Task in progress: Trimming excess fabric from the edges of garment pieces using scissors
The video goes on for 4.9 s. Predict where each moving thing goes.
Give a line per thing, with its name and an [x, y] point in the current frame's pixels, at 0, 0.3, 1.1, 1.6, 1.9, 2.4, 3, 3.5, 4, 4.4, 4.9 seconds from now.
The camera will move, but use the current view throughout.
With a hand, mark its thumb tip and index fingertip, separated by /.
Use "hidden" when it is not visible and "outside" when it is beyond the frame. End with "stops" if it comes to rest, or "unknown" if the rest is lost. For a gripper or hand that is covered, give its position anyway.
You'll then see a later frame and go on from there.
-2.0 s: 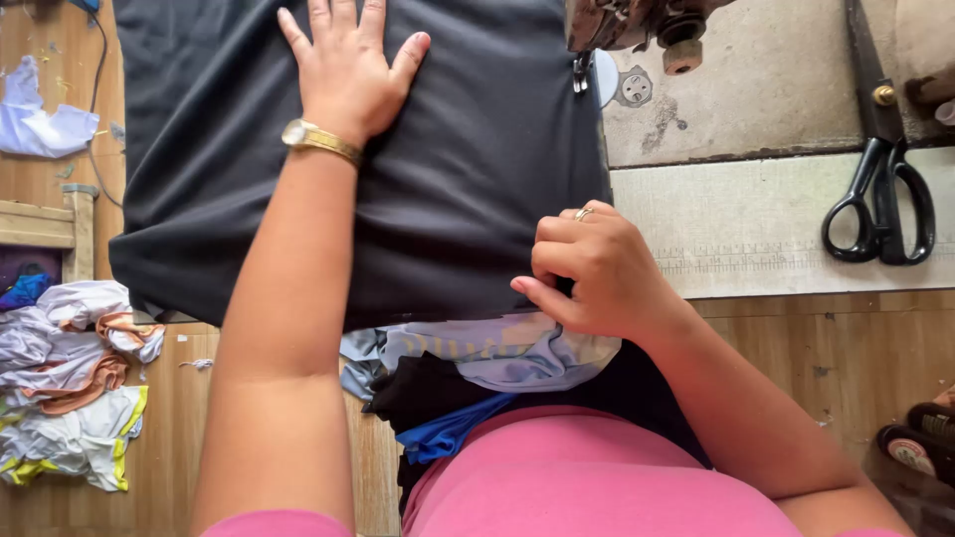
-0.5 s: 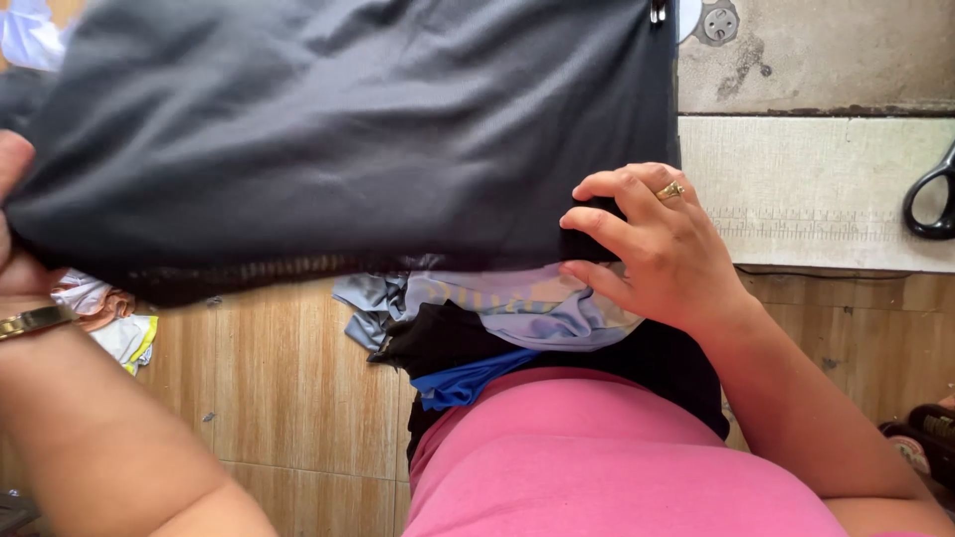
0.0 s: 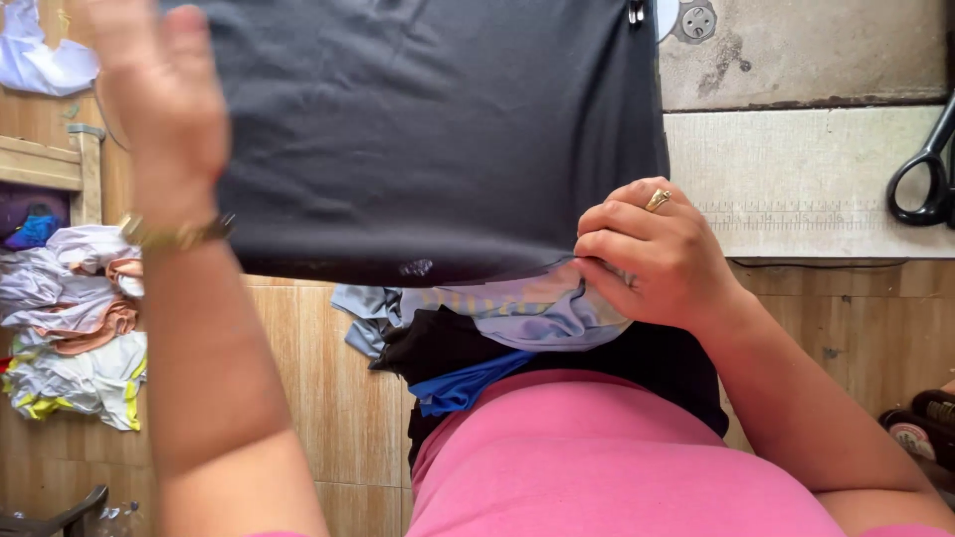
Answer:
black layered fabric piece: [418, 119] [406, 110] [434, 118] [414, 118] [406, 112] [397, 98] [408, 101] [408, 105] [447, 106] [437, 100] [439, 102]
left hand: [184, 10]/outside [307, 5]/outside [674, 260]/[644, 214] [553, 164]/[561, 177] [525, 159]/[536, 160] [502, 161]/[508, 156] [544, 170]/[545, 175] [514, 143]/[515, 144] [608, 192]/[611, 192] [583, 170]/[586, 177] [547, 119]/[549, 119]
right hand: [576, 244]/[587, 254] [571, 221]/[584, 203] [703, 256]/[710, 241] [691, 235]/[698, 233] [641, 233]/[660, 201] [642, 222]/[660, 204] [634, 218]/[638, 213] [642, 217]/[643, 214] [610, 230]/[653, 186] [608, 235]/[643, 196] [648, 226]/[602, 189]

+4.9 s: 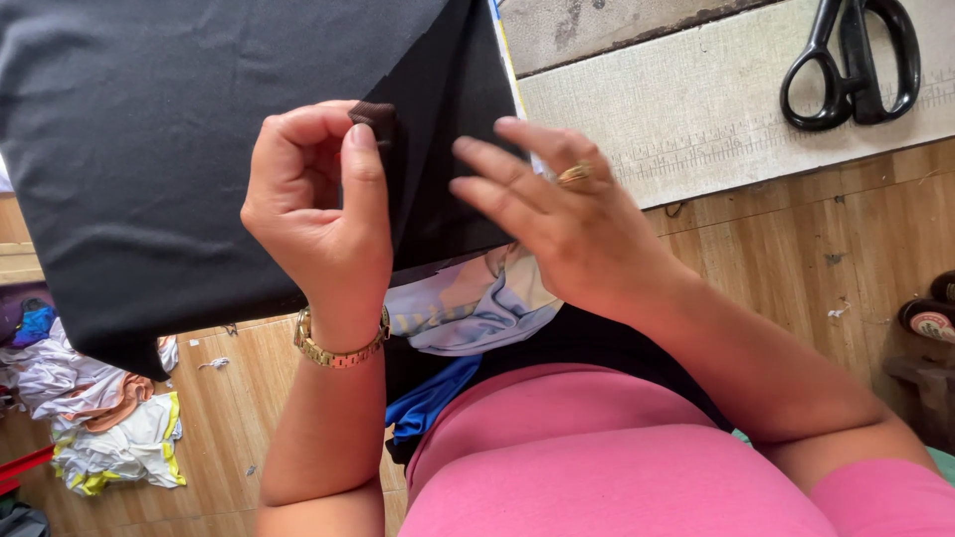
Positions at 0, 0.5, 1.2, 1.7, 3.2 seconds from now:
black layered fabric piece: [231, 142] [235, 141] [264, 136] [252, 145] [244, 150]
left hand: [354, 129]/[357, 128] [382, 126]/[388, 131] [525, 197]/[520, 204] [492, 212]/[498, 197] [478, 194]/[482, 153]
right hand: [528, 203]/[469, 177] [540, 185]/[517, 195] [545, 202]/[538, 205] [547, 204]/[532, 206] [519, 236]/[509, 187]

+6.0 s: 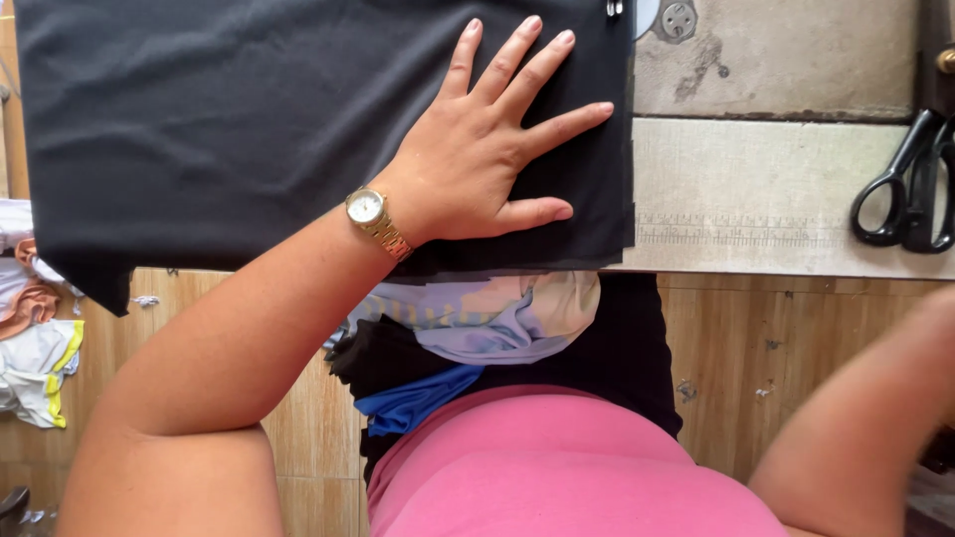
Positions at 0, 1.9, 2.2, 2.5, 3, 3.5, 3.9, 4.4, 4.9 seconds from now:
black layered fabric piece: [321, 119] [323, 138] [339, 131] [333, 122] [376, 122] [396, 118] [402, 118] [390, 118] [413, 117]
left hand: [576, 214]/[609, 108] outside [47, 40]/[52, 10] [541, 103]/[530, 36] [573, 230]/[611, 142] [631, 255]/[603, 234] [590, 209]/[588, 210] [512, 168]/[515, 172] [557, 194]/[557, 190]
right hand: [864, 185]/[891, 167] [577, 195]/[565, 148] [573, 200]/[565, 153] [575, 212]/[571, 161] [623, 276]/[638, 253] [656, 271]/[673, 243] [658, 268]/[678, 241] [650, 267]/[665, 242] [656, 263]/[667, 243]

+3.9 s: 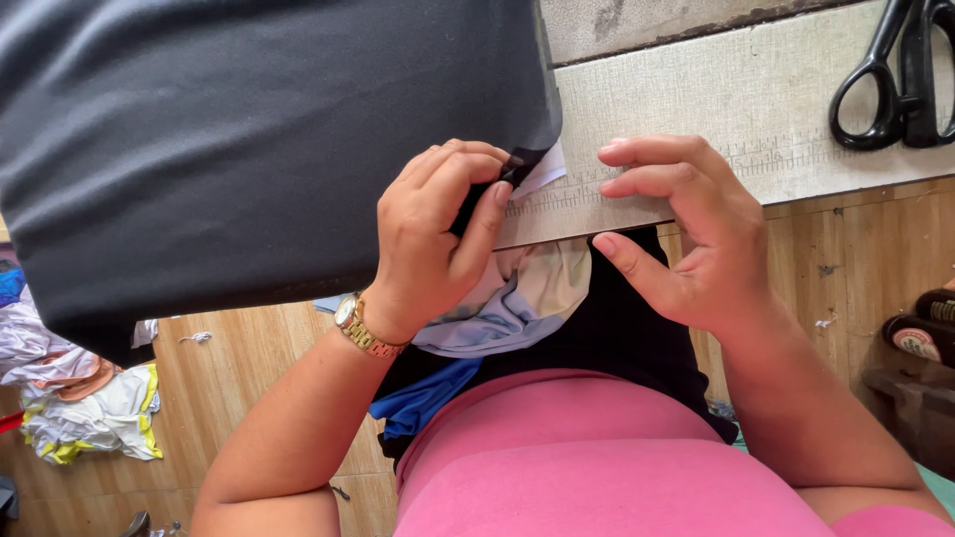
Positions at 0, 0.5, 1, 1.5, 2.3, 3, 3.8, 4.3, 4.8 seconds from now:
black layered fabric piece: [269, 134] [258, 137] [273, 132] [277, 129] [263, 137] [254, 145] [259, 150] [256, 156] [257, 163]
left hand: [503, 182]/[503, 183] [409, 157]/[417, 160] [458, 175]/[461, 170] [527, 200]/[532, 204] [503, 145]/[504, 73] [513, 154]/[490, 25] [521, 160]/[489, 25] [528, 169]/[489, 28] [533, 183]/[489, 27]
right hand: [596, 228]/[610, 195] [591, 228]/[600, 199] [594, 223]/[602, 199] [595, 221]/[601, 193] [544, 214]/[543, 190] [538, 213]/[535, 181] stops

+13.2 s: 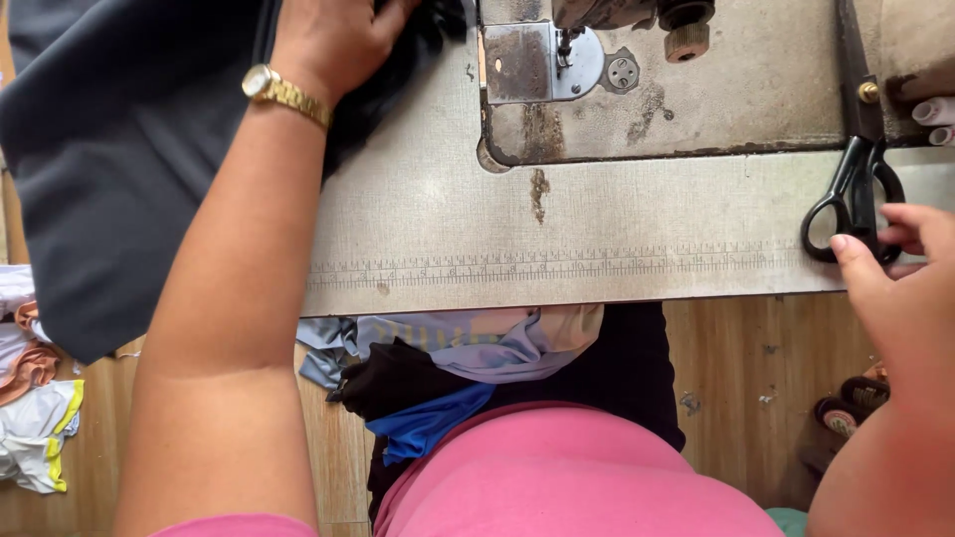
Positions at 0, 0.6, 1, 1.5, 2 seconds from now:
black layered fabric piece: hidden [183, 136] [190, 137] [191, 133] [277, 185]
black tailor's scissors: [864, 134] [727, 211] [571, 193] [547, 189] [748, 241]
right hand: [845, 238]/[884, 206] [799, 339]/[744, 288] [669, 217]/[605, 264] [588, 238]/[594, 261] [784, 311]/[766, 312]

